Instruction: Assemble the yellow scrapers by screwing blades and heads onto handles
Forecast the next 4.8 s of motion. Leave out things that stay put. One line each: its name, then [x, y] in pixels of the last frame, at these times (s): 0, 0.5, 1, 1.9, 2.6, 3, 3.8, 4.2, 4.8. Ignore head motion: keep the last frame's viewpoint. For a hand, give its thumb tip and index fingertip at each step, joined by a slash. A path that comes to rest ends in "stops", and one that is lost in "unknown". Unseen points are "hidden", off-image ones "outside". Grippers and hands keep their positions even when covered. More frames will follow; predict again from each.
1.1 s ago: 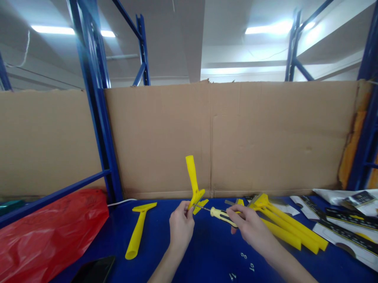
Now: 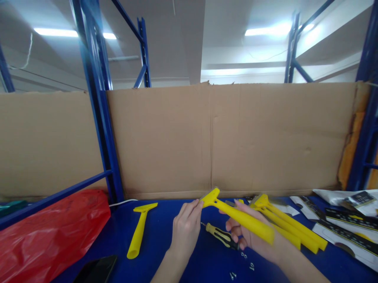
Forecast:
yellow scraper with blade: [234, 214] [234, 216] [235, 215] [234, 218] [225, 237] [225, 237] [228, 239] [233, 236] [215, 202]
left hand: [198, 208]/[204, 202] [222, 224]/[223, 223] [239, 258]/[245, 252] [229, 244]/[237, 242] [202, 208]/[206, 211] [202, 207]/[204, 209] [203, 208]/[208, 207] [202, 222]/[213, 201] [197, 211]/[202, 199]
right hand: [233, 201]/[225, 214] [230, 209]/[226, 202] [230, 207]/[228, 201] [229, 209]/[226, 203] [220, 235]/[211, 220] [220, 235]/[211, 221] [220, 233]/[212, 224] [223, 227]/[218, 225] [225, 241]/[227, 242]

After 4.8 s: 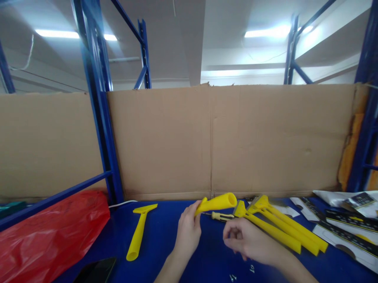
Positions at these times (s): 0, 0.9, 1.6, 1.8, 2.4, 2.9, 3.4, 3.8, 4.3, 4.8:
yellow scraper with blade: [215, 204] [201, 195] [209, 198] [209, 198] [195, 199] [188, 197] [180, 199] stops
cream and black screwdriver: [221, 217] [221, 217] [222, 218] [222, 218] [223, 218] [227, 216] [224, 208] [222, 211] [221, 213] [217, 216]
small silver screw: [234, 278] [221, 222] [222, 220] hidden hidden hidden hidden hidden hidden hidden
left hand: [198, 212]/[202, 201] [219, 215]/[217, 212] [229, 222]/[228, 218] [228, 222]/[228, 219] [217, 216]/[214, 211] [205, 215]/[204, 211] [197, 216]/[197, 211] stops
right hand: [225, 243]/[227, 244] [223, 222]/[221, 229] [226, 217]/[226, 223] [225, 217]/[231, 221] [233, 227]/[224, 215] [235, 219]/[229, 213] [234, 210]/[226, 204] [232, 214]/[223, 208] [231, 215]/[222, 210] [230, 220]/[216, 215]

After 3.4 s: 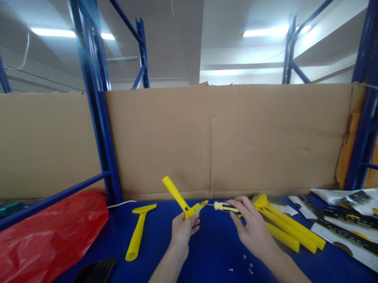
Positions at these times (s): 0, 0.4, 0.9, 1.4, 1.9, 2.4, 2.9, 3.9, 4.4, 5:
cream and black screwdriver: [223, 207] [221, 210] [220, 212] [216, 215] [220, 214] [221, 213] [219, 213] [220, 214] [220, 213] [217, 215]
right hand: [233, 209]/[225, 203] [231, 213]/[222, 208] [230, 215]/[221, 210] [229, 220]/[215, 214] [230, 215]/[224, 208] [231, 212]/[227, 202] [231, 214]/[227, 205] [232, 214]/[228, 197] [231, 214]/[226, 199] [228, 214]/[223, 206]

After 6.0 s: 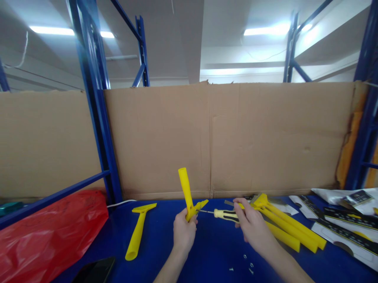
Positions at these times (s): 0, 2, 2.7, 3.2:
yellow scraper with blade: [187, 193] hidden [184, 189] [182, 187]
right hand: [233, 205]/[231, 201] [228, 212]/[225, 210] [222, 215]/[222, 215] [225, 209]/[225, 212]

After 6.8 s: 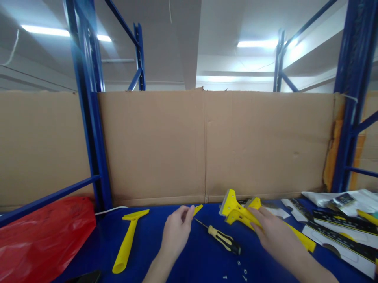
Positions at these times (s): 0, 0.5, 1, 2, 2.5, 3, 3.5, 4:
yellow scraper with blade: [250, 219] [277, 216] [295, 230] stops
yellow scraper handle: [129, 237] [129, 237] [129, 237] [148, 223] [179, 215] [188, 232] [196, 237] [200, 239]
small yellow clamp plate: [197, 210] [196, 209] [184, 214] stops
yellow scraper with blade: [261, 231] [261, 231] [262, 230] [278, 244] stops
left hand: [192, 205]/[195, 216] [188, 226]/[194, 213] [170, 217]/[169, 212] [148, 223]/[152, 211] [180, 213]/[180, 205] [194, 205]/[193, 211] [201, 213]/[202, 219] [204, 215]/[207, 222]
right hand: [256, 220]/[246, 211] [276, 215]/[271, 209] [247, 223]/[238, 218] [228, 211]/[227, 208] [228, 217]/[225, 217] [218, 206]/[218, 208] [218, 202]/[215, 203] [220, 204]/[220, 205]

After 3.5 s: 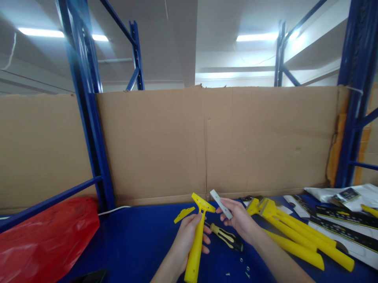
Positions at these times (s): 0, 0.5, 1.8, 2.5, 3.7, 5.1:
yellow scraper handle: [198, 236] [202, 237] [210, 242] [209, 248] [220, 248] [224, 245]
silver scraper blade: [221, 204] [221, 203] [211, 206] [202, 211] [208, 209] [208, 206]
left hand: [202, 211]/[204, 217] [206, 213]/[209, 220] [212, 220]/[215, 224] [199, 210]/[203, 213] [200, 208]/[201, 213] [177, 219]/[181, 219]
right hand: [219, 200]/[217, 201] [222, 202]/[222, 203] [214, 205]/[215, 208] [209, 207]/[210, 215] [208, 207]/[208, 220] [208, 220]/[209, 220]

